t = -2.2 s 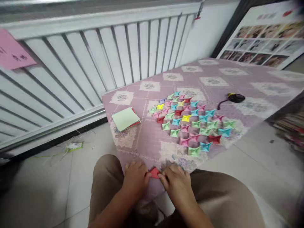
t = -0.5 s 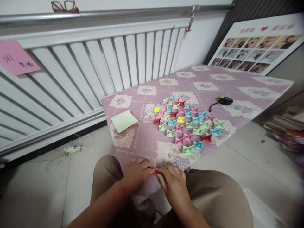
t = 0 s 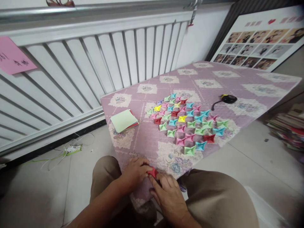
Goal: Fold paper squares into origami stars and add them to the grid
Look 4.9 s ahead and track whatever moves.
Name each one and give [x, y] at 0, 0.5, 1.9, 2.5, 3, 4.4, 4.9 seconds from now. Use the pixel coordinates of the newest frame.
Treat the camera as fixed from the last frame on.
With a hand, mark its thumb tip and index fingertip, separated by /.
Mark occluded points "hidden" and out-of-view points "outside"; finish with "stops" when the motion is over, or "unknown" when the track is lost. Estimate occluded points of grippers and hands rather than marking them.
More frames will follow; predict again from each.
red origami paper: [152, 172] [153, 171] [153, 173] [152, 172] [151, 169] [151, 163] [155, 177]
left hand: [147, 172]/[153, 171] [149, 182]/[154, 176] [140, 184]/[147, 175] [144, 176]/[146, 175] [145, 171]/[148, 171] [151, 173]/[154, 168] [153, 180]/[155, 178]
right hand: [151, 188]/[149, 176] [151, 187]/[151, 178] [165, 190]/[159, 178] [157, 176]/[152, 170] [155, 173]/[154, 173] [156, 165]/[155, 168] [159, 174]/[156, 177]

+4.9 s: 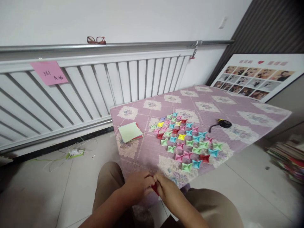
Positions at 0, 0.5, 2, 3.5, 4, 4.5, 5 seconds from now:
left hand: [153, 189]/[154, 187] [149, 187]/[152, 190] [156, 188]/[154, 190] [155, 189]/[154, 192] [155, 190]/[156, 192] [152, 187]/[153, 189] [150, 180]/[153, 181]
right hand: [159, 184]/[155, 186] [156, 189]/[154, 192] [158, 181]/[158, 183] [157, 177]/[160, 188] [158, 176]/[160, 188] [156, 179]/[156, 183] [157, 179]/[155, 180]

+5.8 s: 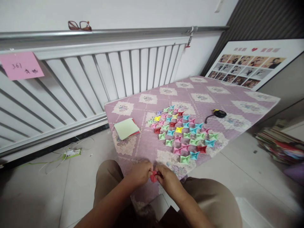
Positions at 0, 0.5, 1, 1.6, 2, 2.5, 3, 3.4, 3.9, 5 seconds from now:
left hand: [150, 172]/[152, 173] [150, 173]/[151, 173] [150, 173]/[152, 174] [151, 176]/[151, 178] [150, 179]/[150, 181] [150, 188]/[154, 177] [152, 189]/[154, 178] [152, 189]/[155, 177] [150, 188]/[156, 177] [152, 190]/[154, 179]
right hand: [159, 177]/[156, 175] [158, 176]/[156, 175] [159, 176]/[156, 176] [157, 177]/[155, 181] [159, 183]/[153, 178] [164, 187]/[155, 177] [164, 187]/[156, 178] [158, 174]/[159, 176] [158, 177]/[159, 174] [159, 177]/[160, 175]

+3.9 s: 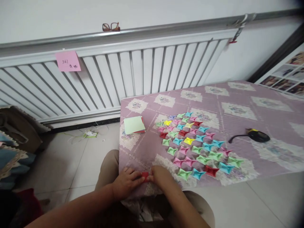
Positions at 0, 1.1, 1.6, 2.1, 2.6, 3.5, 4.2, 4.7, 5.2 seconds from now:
left hand: [138, 186]/[146, 178] [140, 188]/[145, 179] [140, 187]/[145, 179] [140, 174]/[143, 173] [141, 176]/[141, 175] [141, 178]/[139, 180] [139, 177]/[139, 181] [139, 176]/[138, 178] [139, 174]/[138, 176]
right hand: [148, 179]/[151, 176] [149, 179]/[151, 178] [149, 177]/[149, 173] [148, 179]/[147, 174] [148, 179]/[145, 178] [143, 181]/[143, 181] [146, 181]/[145, 183] [147, 180]/[146, 182] [148, 179]/[148, 182]

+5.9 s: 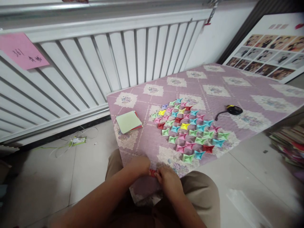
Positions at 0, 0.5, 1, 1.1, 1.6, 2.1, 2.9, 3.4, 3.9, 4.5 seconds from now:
left hand: [151, 175]/[148, 169] [151, 176]/[149, 171] [151, 176]/[147, 170] [150, 177]/[148, 170] [152, 176]/[148, 170] [148, 175]/[148, 172] [148, 176]/[147, 173] [149, 177]/[149, 176] [147, 174]/[149, 175] [145, 171]/[147, 173]
right hand: [158, 173]/[158, 175] [156, 174]/[158, 175] [157, 174]/[157, 174] [158, 175]/[157, 175] [158, 176]/[161, 175] [160, 178]/[161, 177] [156, 178]/[160, 176] [158, 179]/[157, 180] [157, 177]/[155, 182] [160, 174]/[160, 178]

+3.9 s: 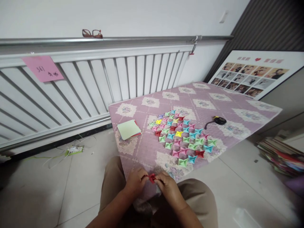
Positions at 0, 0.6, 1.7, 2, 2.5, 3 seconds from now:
red origami paper: [152, 178] [152, 175] [153, 175] [151, 175] [150, 172] [149, 172]
left hand: [146, 177]/[147, 179] [145, 174]/[146, 176] [146, 177]/[149, 176] [146, 175]/[150, 176] [145, 173]/[151, 174] [145, 174]/[150, 172]
right hand: [156, 179]/[154, 183] [158, 174]/[158, 178] [160, 180]/[159, 172] [157, 177]/[153, 175] [153, 171]/[152, 172] [154, 171]/[151, 171]

